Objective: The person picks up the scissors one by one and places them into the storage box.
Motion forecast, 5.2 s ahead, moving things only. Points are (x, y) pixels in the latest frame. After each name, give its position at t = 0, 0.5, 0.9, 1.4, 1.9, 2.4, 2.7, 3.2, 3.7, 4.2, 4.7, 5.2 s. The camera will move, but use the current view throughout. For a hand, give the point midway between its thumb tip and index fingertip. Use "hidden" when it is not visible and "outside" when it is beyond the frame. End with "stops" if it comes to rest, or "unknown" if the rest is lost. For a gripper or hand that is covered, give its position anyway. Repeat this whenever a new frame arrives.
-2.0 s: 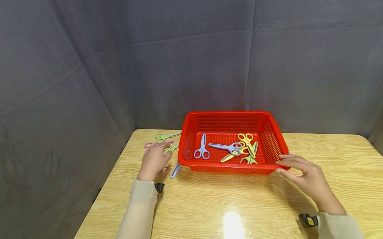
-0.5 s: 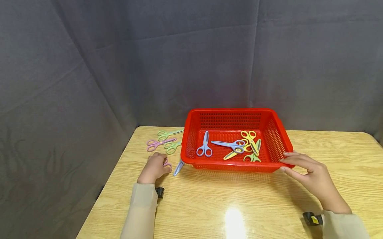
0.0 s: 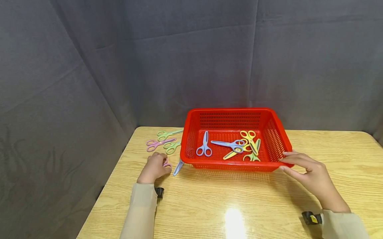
pink scissors: (166, 164) (164, 160) (162, 151) (159, 141) (162, 136) (177, 125) (189, 126) (200, 129) (209, 135) (211, 140) (213, 142) (214, 148)
left hand: (169, 164) (168, 159) (169, 146) (163, 136) (167, 132) (182, 121) (192, 121) (205, 123) (213, 128) (215, 133) (216, 133) (211, 138)

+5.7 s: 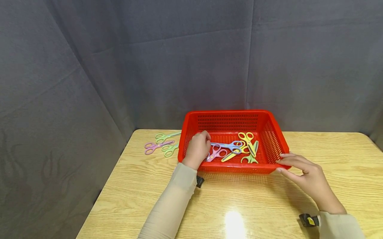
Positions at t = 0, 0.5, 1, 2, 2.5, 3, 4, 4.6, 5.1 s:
light blue scissors: (178, 167) (178, 167) (178, 167) (178, 167) hidden hidden (177, 162) (177, 161) (176, 155)
left hand: (209, 139) (207, 139) (197, 136) (177, 141) (181, 150) (185, 158) (179, 160) (178, 160) (176, 157)

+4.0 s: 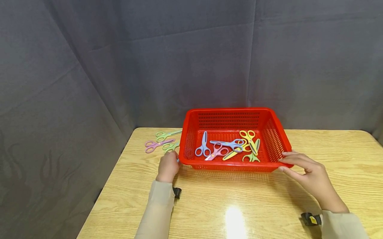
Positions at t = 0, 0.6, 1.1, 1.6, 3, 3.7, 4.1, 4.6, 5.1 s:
light blue scissors: (178, 161) (177, 159) (177, 154) (173, 149) (171, 138) (180, 134) (189, 131) (193, 124) (205, 122)
left hand: (180, 158) (179, 158) (177, 155) (173, 151) (171, 141) (180, 137) (187, 133) (191, 127) (201, 124)

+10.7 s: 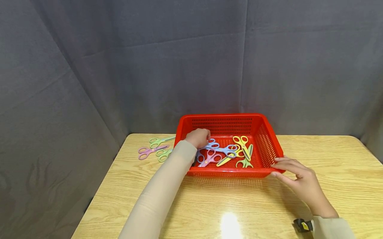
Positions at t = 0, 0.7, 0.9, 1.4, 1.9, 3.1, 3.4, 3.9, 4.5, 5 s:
left hand: (207, 141) (209, 134) (208, 131) (197, 130) (180, 129) (166, 145) (168, 150) (168, 155) (167, 156) (166, 157)

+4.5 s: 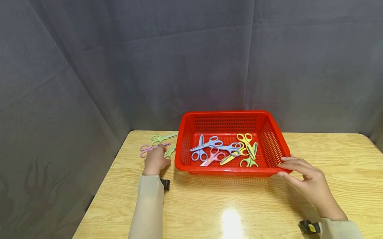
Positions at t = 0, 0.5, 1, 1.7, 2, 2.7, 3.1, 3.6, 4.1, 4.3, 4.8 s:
light green scissors: (171, 151) (170, 152) (170, 153) (169, 153) (169, 152) (169, 150) (169, 149) (161, 142) (161, 136) (162, 134) (167, 133)
left hand: (169, 154) (168, 155) (169, 155) (170, 155) (169, 154) (170, 154) (170, 155) (166, 147) (168, 139) (169, 138) (173, 137)

